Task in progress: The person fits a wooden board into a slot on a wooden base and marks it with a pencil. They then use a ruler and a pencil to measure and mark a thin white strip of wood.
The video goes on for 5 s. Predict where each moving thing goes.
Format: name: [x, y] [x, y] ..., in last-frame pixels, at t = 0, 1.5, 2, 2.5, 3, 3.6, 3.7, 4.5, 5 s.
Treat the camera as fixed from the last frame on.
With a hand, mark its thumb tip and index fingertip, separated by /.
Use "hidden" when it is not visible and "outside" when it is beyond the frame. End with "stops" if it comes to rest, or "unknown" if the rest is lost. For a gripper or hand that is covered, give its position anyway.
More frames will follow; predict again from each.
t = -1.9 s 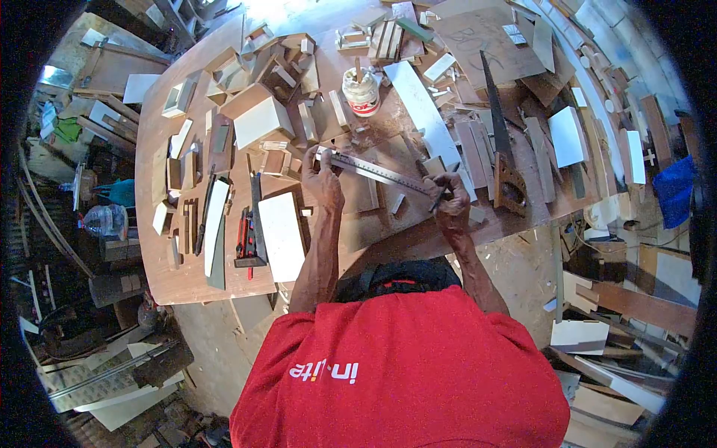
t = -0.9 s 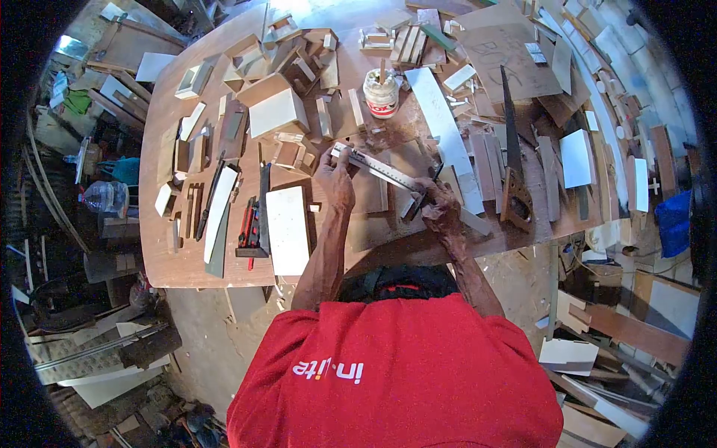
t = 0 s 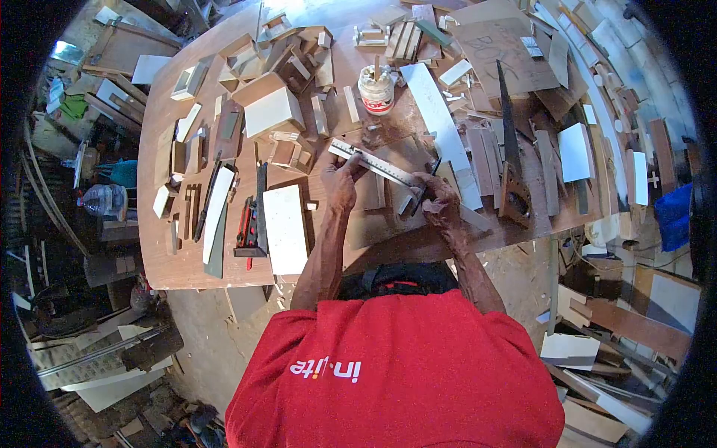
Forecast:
metal ruler: [390, 171] [389, 147] stops
thin white wood strip: [395, 179] [401, 158] stops
black pencil: [426, 187] [445, 161] [449, 150] [447, 150] [450, 150] [452, 151] [453, 149] [484, 144] [479, 147]
left hand: [357, 155]/[353, 146] [345, 133]/[343, 122] [339, 134]/[337, 123] [335, 136]/[334, 126] stops
right hand: [418, 189]/[418, 175] [431, 161]/[430, 147] [431, 150]/[430, 136] [431, 165]/[426, 138] [434, 160]/[431, 132] [435, 156]/[432, 130] [438, 154]/[435, 129] [468, 130]/[467, 127] [468, 132]/[461, 130]

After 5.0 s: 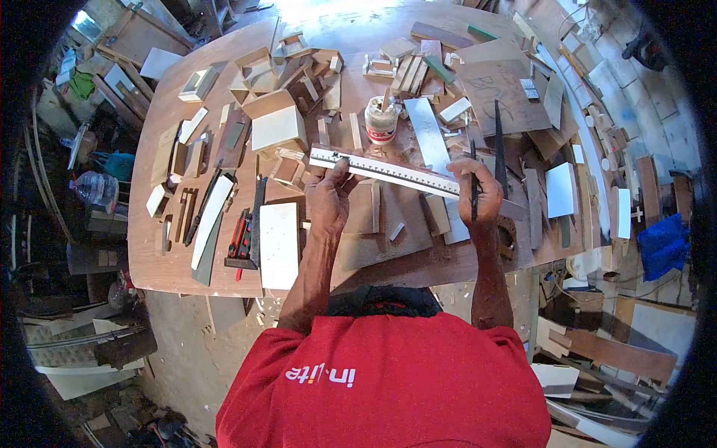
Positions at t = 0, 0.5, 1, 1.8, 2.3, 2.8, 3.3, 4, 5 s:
black pencil: [474, 183] [462, 187] [450, 196] [449, 200] [449, 199] [450, 198] [454, 197] stops
left hand: [340, 162]/[341, 152] [341, 165]/[343, 154] [345, 164]/[340, 152] [345, 166]/[316, 151] stops
right hand: [465, 168]/[459, 165] [440, 186]/[447, 167] [434, 202]/[436, 176] [433, 202]/[438, 183] [436, 198]/[437, 179] stops

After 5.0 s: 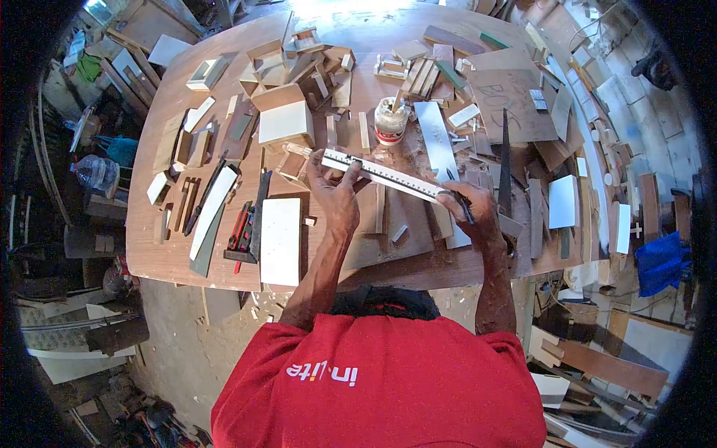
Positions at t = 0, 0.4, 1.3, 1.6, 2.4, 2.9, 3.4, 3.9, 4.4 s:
black pencil: [462, 198] [462, 199] [457, 205] [459, 204] [459, 205] [465, 205] [472, 208] [478, 204] [470, 204]
left hand: [356, 164]/[328, 150] [359, 165]/[365, 155] [358, 168]/[368, 162] [360, 169]/[368, 158] [366, 170]/[372, 165] [362, 169]/[367, 161] [360, 168]/[364, 162] stops
right hand: [442, 197]/[446, 185] [444, 197]/[448, 189] [449, 205]/[445, 192] [446, 207]/[446, 192] [444, 209]/[447, 192] [451, 209]/[460, 191] [458, 200]/[461, 193] [461, 197]/[462, 194] [452, 208]/[457, 193]

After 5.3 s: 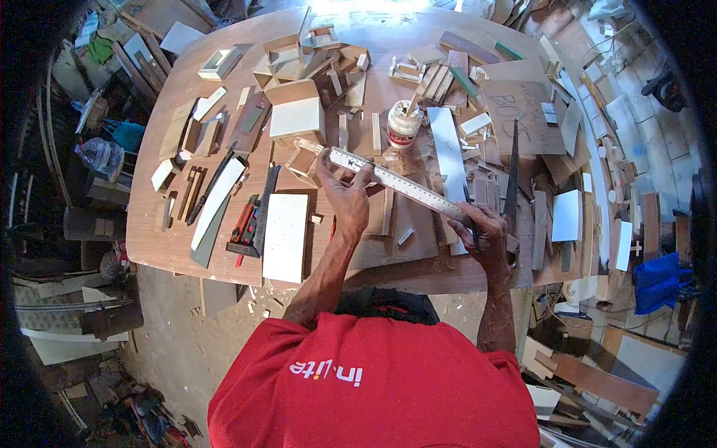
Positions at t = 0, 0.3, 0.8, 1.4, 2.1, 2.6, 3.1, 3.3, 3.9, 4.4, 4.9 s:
metal ruler: [406, 187] [407, 188] [407, 189] [407, 189] [407, 190] [409, 195] [412, 195] [418, 196] [408, 189] stops
thin white wood strip: [412, 195] [414, 196] [414, 197] [414, 197] [413, 198] [415, 204] [418, 204] [424, 204] [414, 199] stops
black pencil: [472, 222] [473, 224] [474, 226] [475, 227] [476, 227] [484, 211] [509, 209] [521, 211] [478, 228] stops
right hand: [456, 224]/[462, 205] [458, 226]/[463, 206] [459, 227]/[465, 207] [460, 229]/[465, 207] [466, 221]/[466, 207] [472, 201]/[472, 191] [499, 191]/[491, 187] [507, 198]/[508, 188] [459, 230]/[466, 208] stops

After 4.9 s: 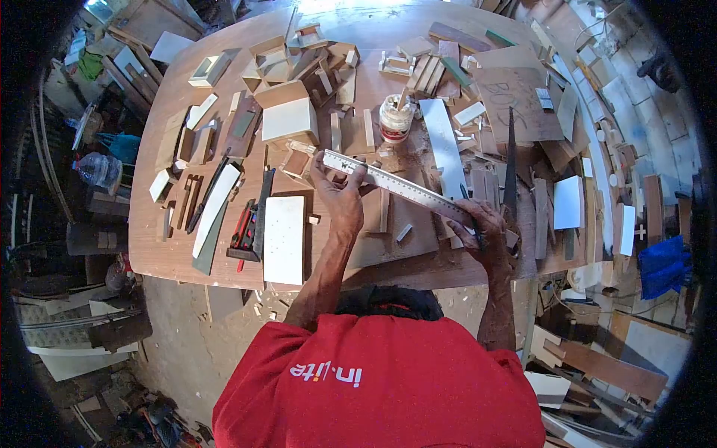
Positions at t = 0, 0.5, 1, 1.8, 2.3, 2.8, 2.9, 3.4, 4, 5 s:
black pencil: [474, 221] [491, 201] [459, 185] [452, 186] stops
right hand: [456, 222]/[460, 202] [477, 191]/[470, 187] [436, 178]/[437, 181] [432, 180]/[433, 184] [430, 182]/[432, 183] [432, 182]/[435, 186] [433, 182]/[436, 186] [432, 184]/[435, 189] stops

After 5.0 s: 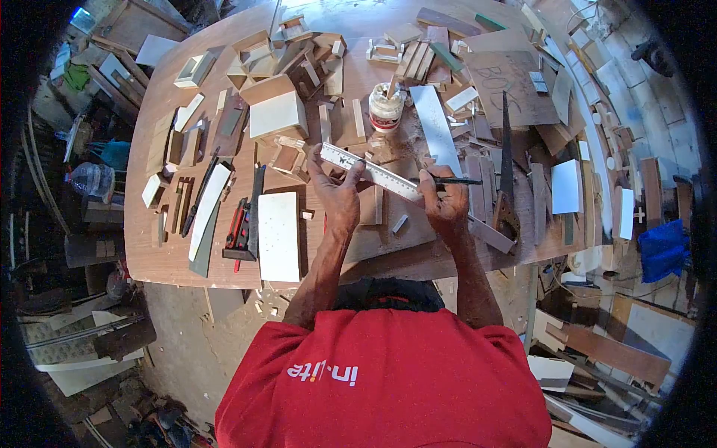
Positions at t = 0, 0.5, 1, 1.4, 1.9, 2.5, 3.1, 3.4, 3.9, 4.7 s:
metal ruler: [399, 186] [396, 186] [398, 189] [397, 187] [401, 187] [394, 192] [405, 206] [415, 203] [429, 211] [436, 199]
thin white wood strip: [406, 195] [403, 195] [404, 198] [403, 195] [395, 191] [388, 197] [396, 209] [407, 205] [414, 211] [414, 186]
black pencil: [446, 180] [453, 211] [452, 214] [452, 212] [443, 211] [449, 229] [462, 240] [468, 238] [483, 251] [495, 239]
left hand: [362, 164]/[326, 145] [356, 162]/[320, 143] [346, 159]/[324, 147] [368, 166]/[371, 168] [361, 162]/[363, 162] [337, 166]/[361, 167] [340, 174]/[364, 178] [378, 185]/[393, 184] [370, 189]/[393, 186] [374, 176]/[386, 168]
right hand: [425, 178]/[426, 176] [432, 203]/[440, 199] [432, 209]/[439, 199] [431, 206]/[435, 194] [428, 213]/[437, 188] [434, 222]/[438, 203] [444, 236]/[451, 217] [450, 234]/[455, 215] [466, 242]/[471, 222] [482, 229]/[488, 210]

